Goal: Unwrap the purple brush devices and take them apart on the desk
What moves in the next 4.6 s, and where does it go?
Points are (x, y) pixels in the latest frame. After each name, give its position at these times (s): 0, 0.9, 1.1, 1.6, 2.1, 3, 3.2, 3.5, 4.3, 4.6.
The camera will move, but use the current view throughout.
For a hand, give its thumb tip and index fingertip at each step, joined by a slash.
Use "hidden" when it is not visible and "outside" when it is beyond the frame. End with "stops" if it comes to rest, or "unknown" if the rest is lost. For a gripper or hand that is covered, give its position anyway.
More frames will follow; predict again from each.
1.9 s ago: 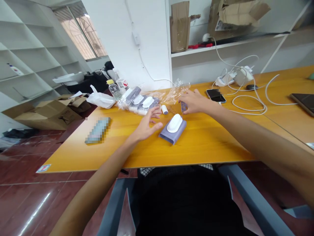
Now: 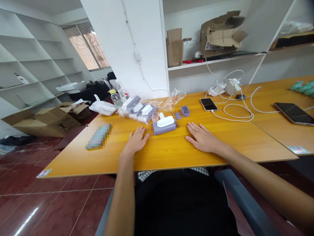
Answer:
left hand: (148, 136)/(147, 131) (151, 147)/(150, 137) (151, 146)/(150, 137) (153, 142)/(150, 131) (153, 136)/(151, 122) (159, 138)/(157, 122) (159, 138)/(158, 123) (159, 138)/(158, 126) stops
right hand: (186, 138)/(185, 126) (186, 139)/(184, 127) (186, 139)/(185, 128) (185, 138)/(183, 125) (172, 121)/(166, 114) (171, 127)/(167, 118) (170, 128)/(166, 120) (170, 128)/(165, 120) (167, 130)/(164, 121) (168, 130)/(164, 121)

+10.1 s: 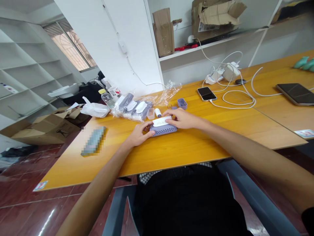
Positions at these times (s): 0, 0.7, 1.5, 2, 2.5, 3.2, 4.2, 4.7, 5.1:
purple brush body: (163, 128) (163, 132) (161, 132) (161, 131) (162, 132) (159, 130) (161, 127) (171, 117) (168, 113)
white oval brush head: (162, 121) (164, 125) (163, 124) (162, 124) (162, 125) (165, 118) (179, 102) (187, 95) (190, 102)
left hand: (155, 132)/(155, 124) (159, 136)/(157, 124) (160, 136)/(157, 124) (160, 136)/(157, 124) (160, 136)/(157, 124) (159, 134)/(157, 124) (165, 137)/(162, 128) (173, 123)/(168, 117) (170, 119)/(167, 113)
right hand: (167, 122)/(162, 118) (169, 129)/(162, 122) (168, 127)/(162, 121) (166, 126)/(165, 124) (165, 124)/(167, 127) (167, 117)/(169, 118) (180, 99)/(182, 103) (188, 94)/(189, 98) (190, 103)/(190, 104)

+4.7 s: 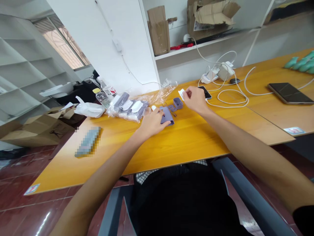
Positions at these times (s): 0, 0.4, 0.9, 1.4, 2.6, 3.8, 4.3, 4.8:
purple brush body: (166, 117) (163, 113) (151, 111) stops
white oval brush head: (183, 94) (186, 101) (183, 104) stops
purple brush device with white head: (137, 109) (137, 109) (137, 109) (137, 109) (137, 109) (137, 109) (138, 111) (133, 119)
clear plastic wrapper: (137, 110) (137, 110) (137, 110) (137, 110) (137, 110) (137, 110) (139, 110) (135, 117)
left hand: (169, 122)/(164, 117) (165, 118)/(163, 113) (154, 127)/(154, 120) (159, 135)/(160, 123) (155, 132)/(154, 124) (168, 130)/(169, 121) (142, 116)/(137, 109) (133, 128)/(129, 115)
right hand: (184, 94)/(184, 97) (185, 103)/(186, 103) (186, 101)/(187, 105) (172, 128)/(167, 122) (175, 129)/(173, 121) (151, 108)/(153, 109) (157, 113)/(158, 114) (163, 120)/(160, 120)

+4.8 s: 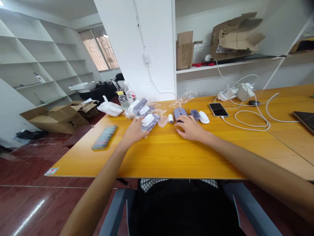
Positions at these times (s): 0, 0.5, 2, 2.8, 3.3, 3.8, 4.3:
purple brush device with white head: (149, 123) (147, 142) (171, 136) (174, 134) (178, 130) (206, 112) (191, 126)
clear plastic wrapper: (151, 121) (152, 140) (174, 136) (175, 134) (170, 131) (152, 94) (172, 100)
clear plastic cap: hidden hidden (154, 137) (157, 134) (163, 132) (191, 113) (178, 131)
left hand: (148, 132)/(145, 118) (140, 158)/(142, 137) (159, 146)/(164, 131) (163, 146)/(162, 123) (159, 136)/(157, 128) (141, 110)/(135, 107) (165, 102)/(164, 105)
right hand: (177, 129)/(175, 128) (179, 135)/(176, 135) (190, 135)/(190, 136) (188, 134)/(185, 130) (193, 128)/(189, 120) (219, 102)/(217, 104) (200, 113)/(202, 117)

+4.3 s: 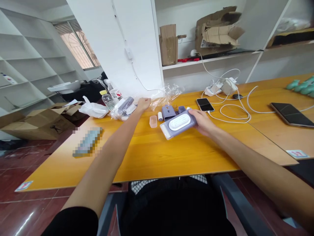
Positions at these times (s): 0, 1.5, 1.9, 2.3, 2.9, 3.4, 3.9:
purple brush device with white head: (179, 124) (168, 138) (168, 138) (170, 135) (169, 129) (169, 131) (170, 133)
clear plastic wrapper: (159, 98) (154, 105) stops
clear plastic cap: (165, 130) (153, 140) (153, 140) (154, 138) (155, 132) (155, 133) (156, 135)
left hand: (153, 100)/(152, 104) (150, 151)/(150, 138) (148, 151)/(147, 134) (159, 149)/(160, 129) (160, 139)/(161, 122) (160, 143)/(160, 125) (163, 146)/(162, 127)
right hand: (186, 110)/(189, 114) (194, 141)/(191, 128) (193, 143)/(193, 126) (182, 145)/(175, 124) (179, 138)/(174, 121) (178, 141)/(172, 123) (176, 143)/(171, 127)

